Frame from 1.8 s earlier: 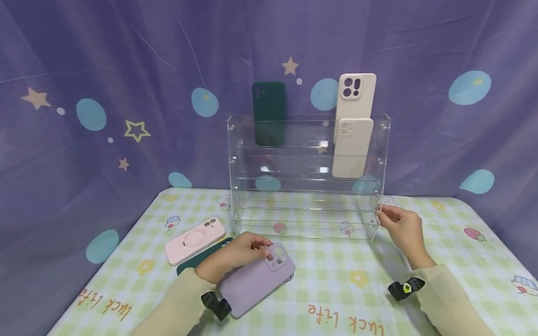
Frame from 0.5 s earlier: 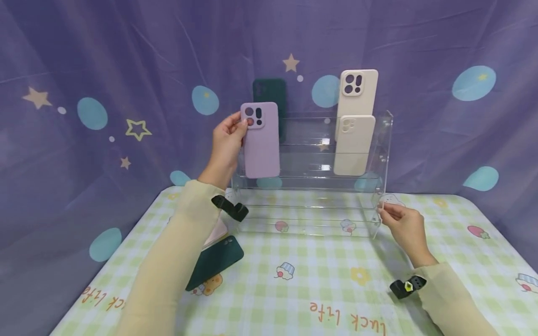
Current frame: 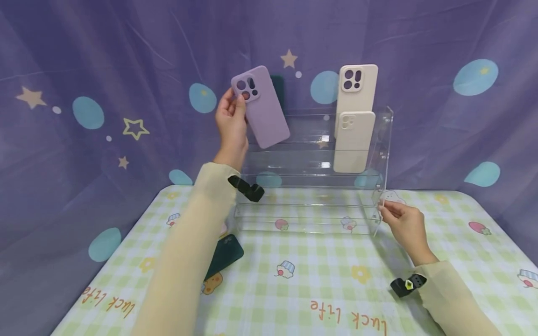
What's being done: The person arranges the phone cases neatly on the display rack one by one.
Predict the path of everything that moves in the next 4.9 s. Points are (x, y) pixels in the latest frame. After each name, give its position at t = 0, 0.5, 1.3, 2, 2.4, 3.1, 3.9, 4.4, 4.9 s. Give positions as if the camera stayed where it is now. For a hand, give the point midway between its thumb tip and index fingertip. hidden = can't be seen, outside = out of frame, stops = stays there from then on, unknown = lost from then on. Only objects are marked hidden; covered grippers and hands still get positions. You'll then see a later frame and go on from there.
lavender phone case: (261, 106) (267, 117) (268, 135) (268, 141) stops
left hand: (235, 91) (242, 101) (248, 118) (246, 126) (247, 126) (246, 127) (232, 157) (223, 212) (227, 236)

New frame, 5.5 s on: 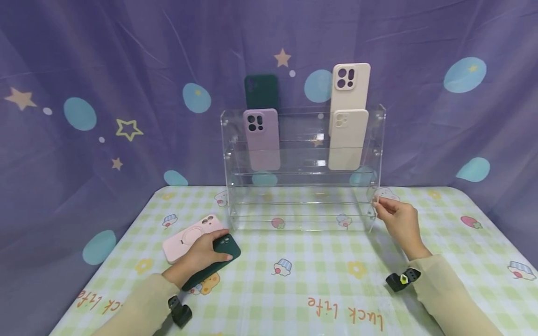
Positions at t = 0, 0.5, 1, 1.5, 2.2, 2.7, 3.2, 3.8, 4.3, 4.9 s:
dark green phone case: (210, 261) (209, 265) (207, 272) (251, 236) (320, 165) (347, 148) (345, 161) (349, 173) stops
left hand: (225, 242) (222, 238) (222, 239) (251, 200) (299, 136) (323, 125) (326, 138) (334, 150) (334, 151) (330, 151)

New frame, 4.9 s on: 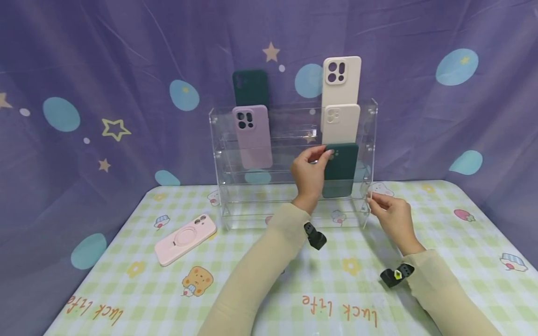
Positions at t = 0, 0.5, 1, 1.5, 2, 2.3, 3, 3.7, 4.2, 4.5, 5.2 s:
pink phone case with ring: (185, 239) (185, 239) (185, 239) (185, 239) (185, 239) (185, 239) (185, 239) (186, 239) (182, 239) (174, 236) (195, 178)
left hand: (322, 148) (318, 151) (260, 183) (202, 209) (199, 216) (198, 218) (198, 221) (198, 215) (194, 210) (184, 201) (183, 138)

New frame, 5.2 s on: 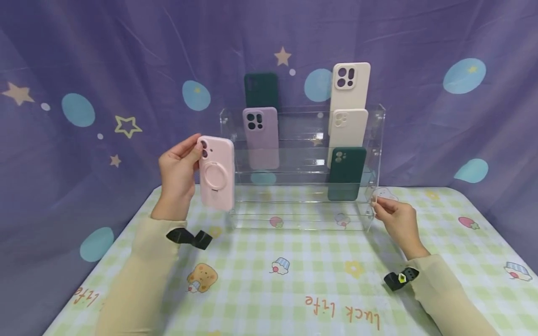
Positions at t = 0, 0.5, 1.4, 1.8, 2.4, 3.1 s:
pink phone case with ring: (216, 173) (247, 144) (260, 162) (263, 171) stops
left hand: (195, 137) (216, 117) (235, 141) (240, 149) (242, 153) (242, 154)

